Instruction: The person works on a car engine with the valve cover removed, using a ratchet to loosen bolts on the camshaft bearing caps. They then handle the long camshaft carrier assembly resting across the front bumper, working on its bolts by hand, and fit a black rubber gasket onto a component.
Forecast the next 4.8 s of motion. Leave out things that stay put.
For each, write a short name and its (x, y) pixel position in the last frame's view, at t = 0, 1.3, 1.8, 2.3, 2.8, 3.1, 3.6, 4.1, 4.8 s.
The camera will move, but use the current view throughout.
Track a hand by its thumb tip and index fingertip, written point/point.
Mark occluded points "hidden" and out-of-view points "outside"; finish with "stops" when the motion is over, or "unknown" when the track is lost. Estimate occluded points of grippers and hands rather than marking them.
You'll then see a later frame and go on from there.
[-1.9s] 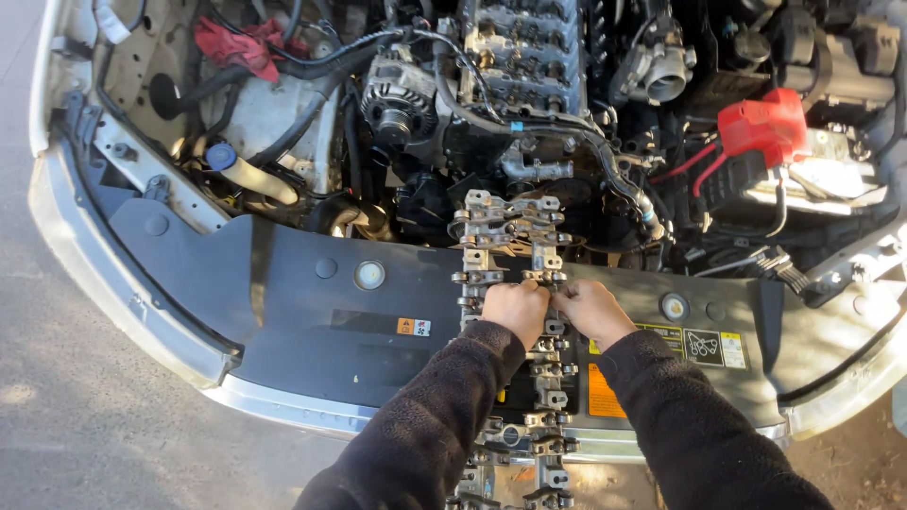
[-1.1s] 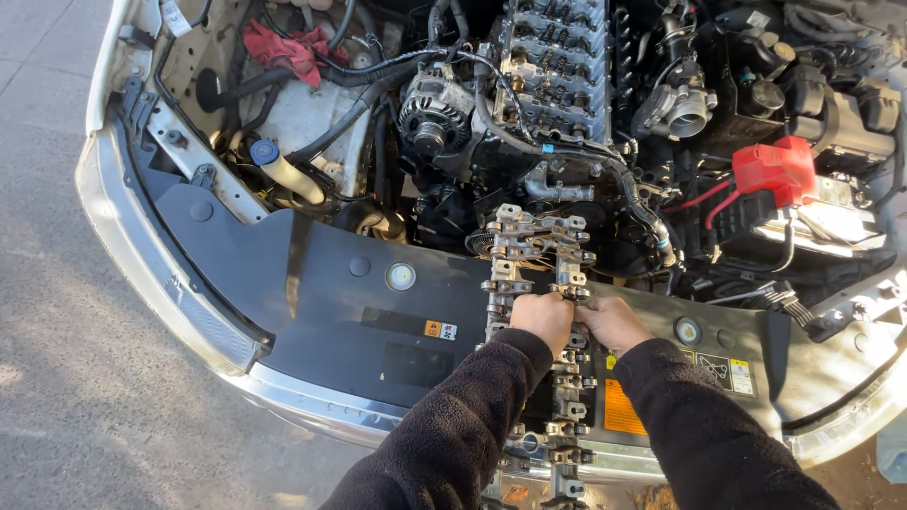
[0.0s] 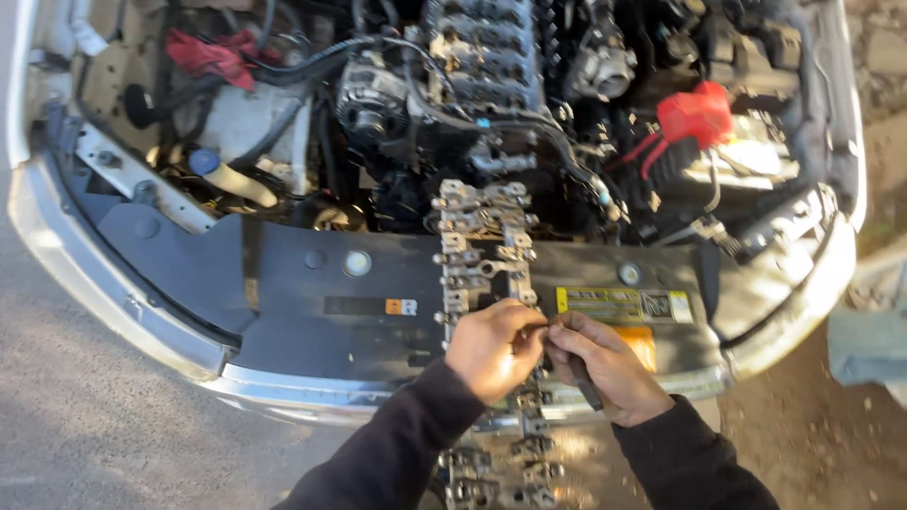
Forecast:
dark metal rocker arm: (580, 375) outside outside outside outside outside outside outside outside
left hand: (538, 336)/(538, 327) outside outside outside outside outside outside outside outside
right hand: (559, 330)/(555, 333) outside outside outside outside outside outside outside outside

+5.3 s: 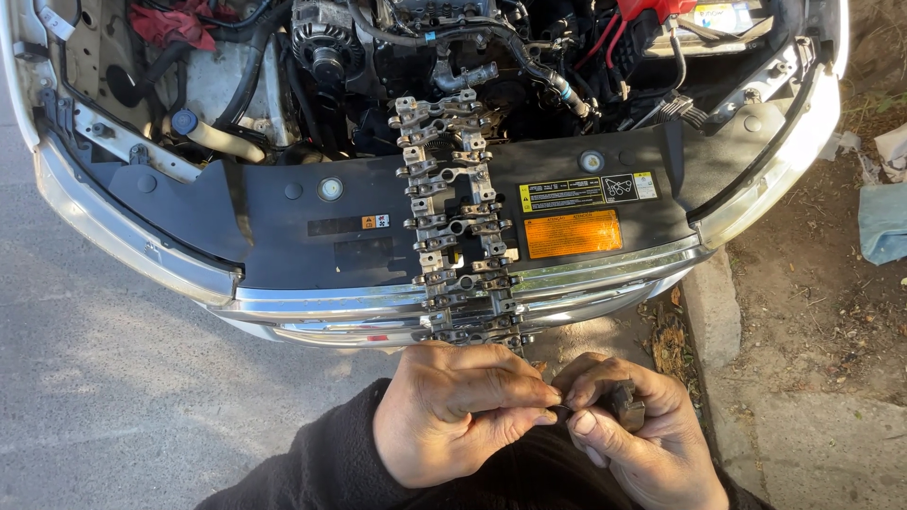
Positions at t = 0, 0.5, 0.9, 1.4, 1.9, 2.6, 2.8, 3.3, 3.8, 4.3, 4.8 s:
dark metal rocker arm: (621, 405) (620, 401) (617, 398) (623, 395) (616, 412) (594, 370) (585, 367) (578, 364) (580, 367) (583, 374) (610, 396)
small wire retaining clip: (561, 408) (559, 404) (554, 401) (561, 402) (561, 434) (536, 365) (556, 368) (598, 393) hidden hidden hidden
left hand: (534, 416)/(547, 404) (532, 414)/(547, 401) (538, 421)/(535, 394) (542, 404)/(547, 390) (551, 443)/(554, 410) (533, 384)/(531, 357) (551, 393)/(555, 356) (590, 403)/(595, 390) (584, 394)/(585, 382) (588, 396)/(586, 388) (600, 413)/(617, 412)
right hand: (579, 422)/(579, 411) (578, 419)/(576, 403) (579, 414)/(576, 400) (585, 413)/(587, 412) (580, 435)/(573, 420) (596, 414)/(562, 335) (580, 420)/(564, 338) (582, 424)/(580, 337) (577, 421)/(583, 342) (588, 415)/(595, 347) (611, 430)/(603, 351)

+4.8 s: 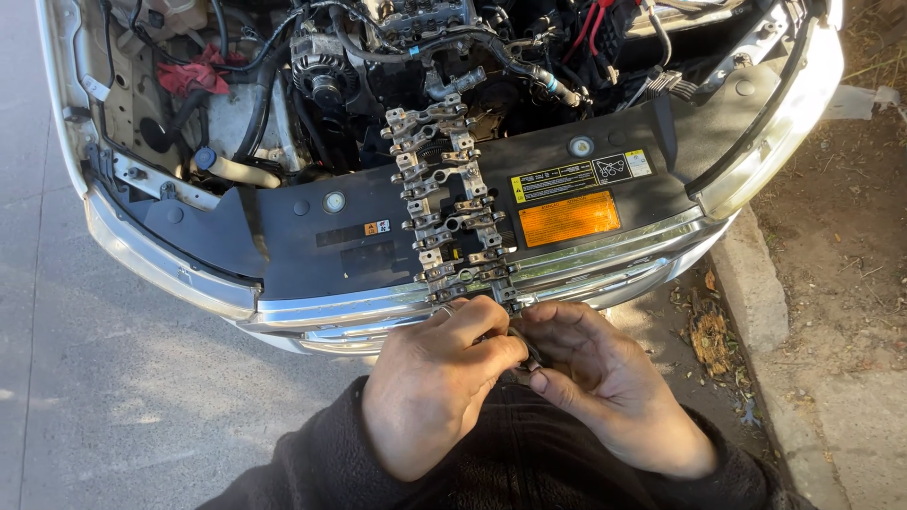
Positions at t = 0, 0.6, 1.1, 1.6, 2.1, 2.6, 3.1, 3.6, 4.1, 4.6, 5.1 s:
dark metal rocker arm: (524, 351) (543, 354) (552, 347) (559, 349) (570, 341) (558, 312) (565, 319) (551, 336) (558, 350) (546, 377) (537, 393)
left hand: (505, 364)/(517, 360) (511, 349)/(523, 355) (531, 347)/(529, 347) (514, 349)/(543, 340) (540, 341)/(560, 306) (549, 334)/(564, 318) (547, 341)/(547, 304) (550, 365)/(546, 307) (555, 377)/(552, 332) (519, 391)/(518, 364) (484, 410)/(484, 404)
right hand: (538, 386)/(526, 314) (548, 384)/(539, 314) (554, 377)/(549, 316) (558, 377)/(555, 308) (550, 368)/(559, 309) (553, 350)/(575, 310) (569, 347)/(596, 321) (570, 351)/(592, 323) (566, 364)/(589, 337) (551, 397)/(585, 365) (551, 409)/(609, 398)

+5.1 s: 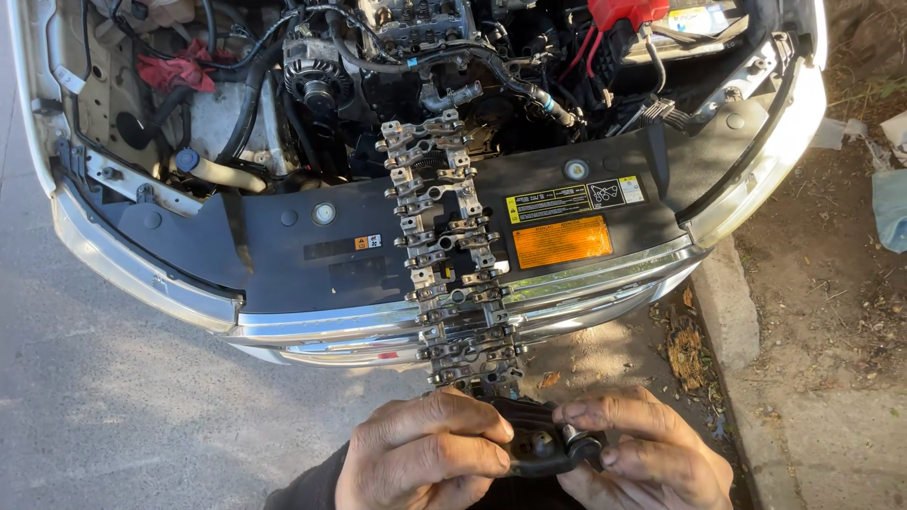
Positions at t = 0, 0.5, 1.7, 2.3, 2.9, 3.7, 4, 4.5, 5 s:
dark metal rocker arm: (550, 453) (541, 451) (530, 479) (536, 484) (536, 491) (534, 490) (533, 493) (521, 494) (495, 497)
left hand: (499, 478)/(497, 468) (507, 490)/(506, 454) (498, 499)/(483, 494) (506, 505)/(491, 496) outside/(496, 502) outside/(500, 495) outside/(483, 508) outside (452, 507)/(421, 505)
right hand: (561, 464)/(623, 459) (557, 455)/(611, 448) (534, 477)/(560, 452) (542, 482)/(576, 465) (545, 495)/(597, 483) (538, 494)/(587, 471) (537, 488)/(582, 479) (511, 497)/(555, 486) (488, 493)/(531, 488)

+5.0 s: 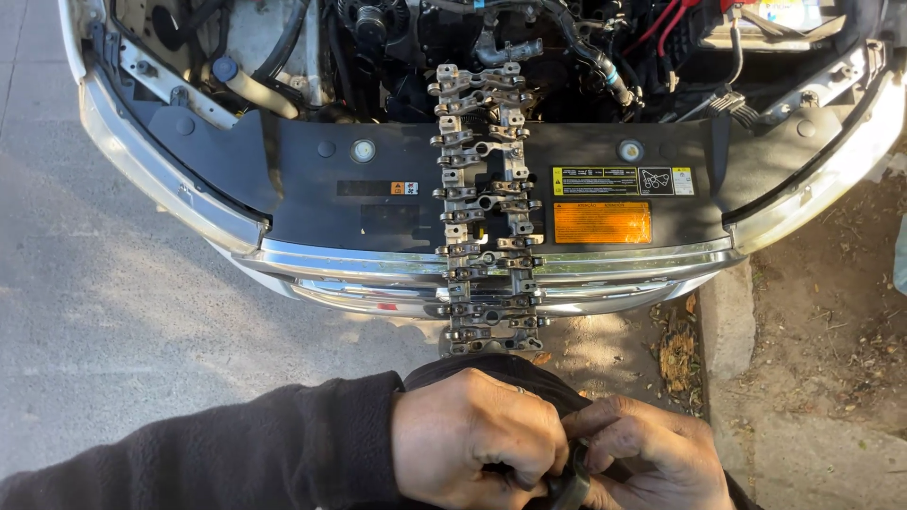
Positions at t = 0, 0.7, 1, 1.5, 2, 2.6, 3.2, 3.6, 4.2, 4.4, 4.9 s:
dark metal rocker arm: (571, 482) (569, 447) (621, 334) (642, 324) (637, 311) (628, 269) (534, 266) (520, 256) (530, 187) stops
left hand: (525, 485)/(499, 479) (537, 443)/(534, 432) (581, 388)/(593, 317) (587, 360)/(624, 314) (586, 350)/(605, 321) (562, 301)/(574, 252) (503, 279)/(499, 261) (499, 263)/(499, 242) (514, 196)/(515, 183) (513, 190)/(517, 175) (519, 188)/(521, 176)
right hand: (555, 475)/(601, 477) (573, 432)/(620, 426) (628, 328)/(694, 335) (621, 325)/(690, 320) (619, 304)/(672, 309) (623, 283)/(695, 256) (549, 298)/(566, 245) (539, 282)/(547, 258) (540, 197)/(548, 179) (537, 191)/(543, 175) (535, 188)/(536, 171)

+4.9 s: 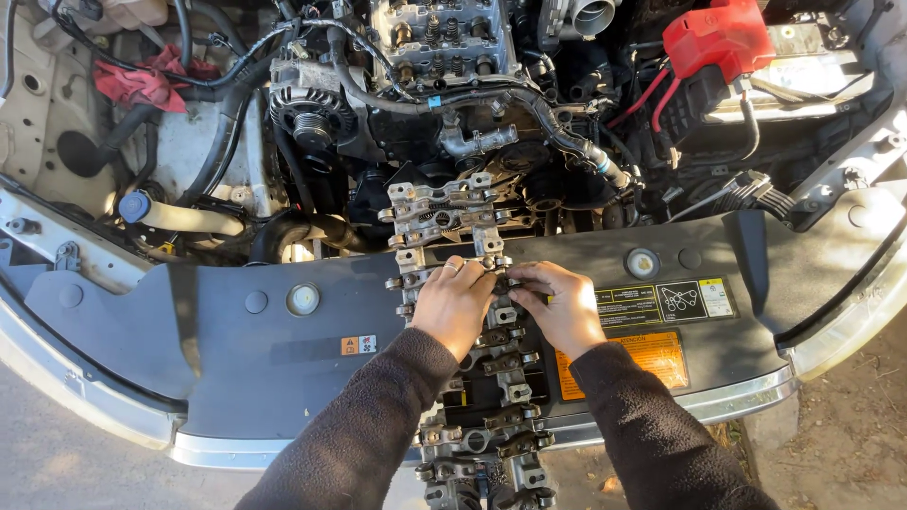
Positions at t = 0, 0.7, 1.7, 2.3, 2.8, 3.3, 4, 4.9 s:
left hand: (490, 292)/(492, 277) (499, 292)/(482, 300) (480, 300)/(473, 286) (479, 304)/(473, 291) (478, 298)/(469, 294) (478, 299)/(473, 286) (475, 297)/(469, 280) (480, 273)/(476, 279)

